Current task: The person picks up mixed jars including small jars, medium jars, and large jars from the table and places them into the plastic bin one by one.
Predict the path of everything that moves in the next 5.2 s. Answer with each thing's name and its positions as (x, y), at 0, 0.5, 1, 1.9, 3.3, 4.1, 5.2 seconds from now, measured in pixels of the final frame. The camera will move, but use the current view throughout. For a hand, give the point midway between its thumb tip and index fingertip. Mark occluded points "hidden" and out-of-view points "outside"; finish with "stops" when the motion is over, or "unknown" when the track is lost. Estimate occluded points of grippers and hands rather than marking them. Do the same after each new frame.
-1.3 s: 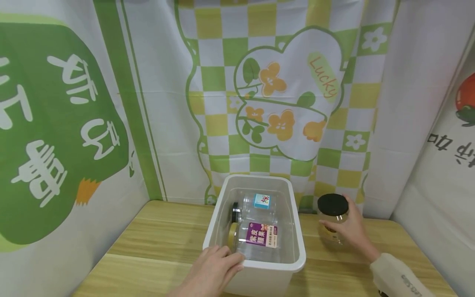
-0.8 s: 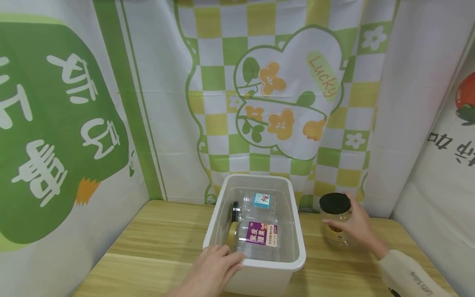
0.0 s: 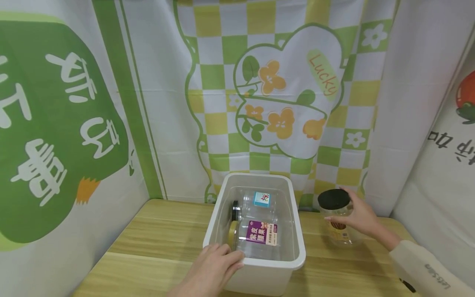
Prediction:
clear jar with black lid and yellow-brown label: (338, 218) (339, 214) (338, 211) (337, 205) (320, 193) (305, 191) (286, 191)
right hand: (324, 200) (326, 195) (323, 190) (318, 185) (299, 176) (282, 173) (260, 174)

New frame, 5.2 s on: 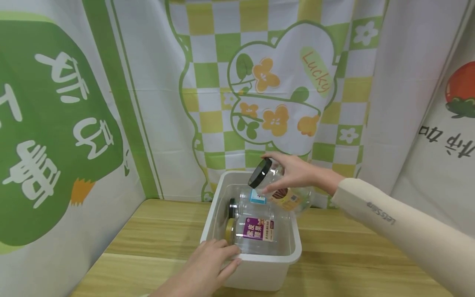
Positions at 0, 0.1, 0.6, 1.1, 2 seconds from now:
clear jar with black lid and yellow-brown label: (281, 188) (278, 189) (269, 198) (262, 210) (241, 235)
right hand: (255, 171) (253, 173) (244, 183) (238, 190) (242, 188)

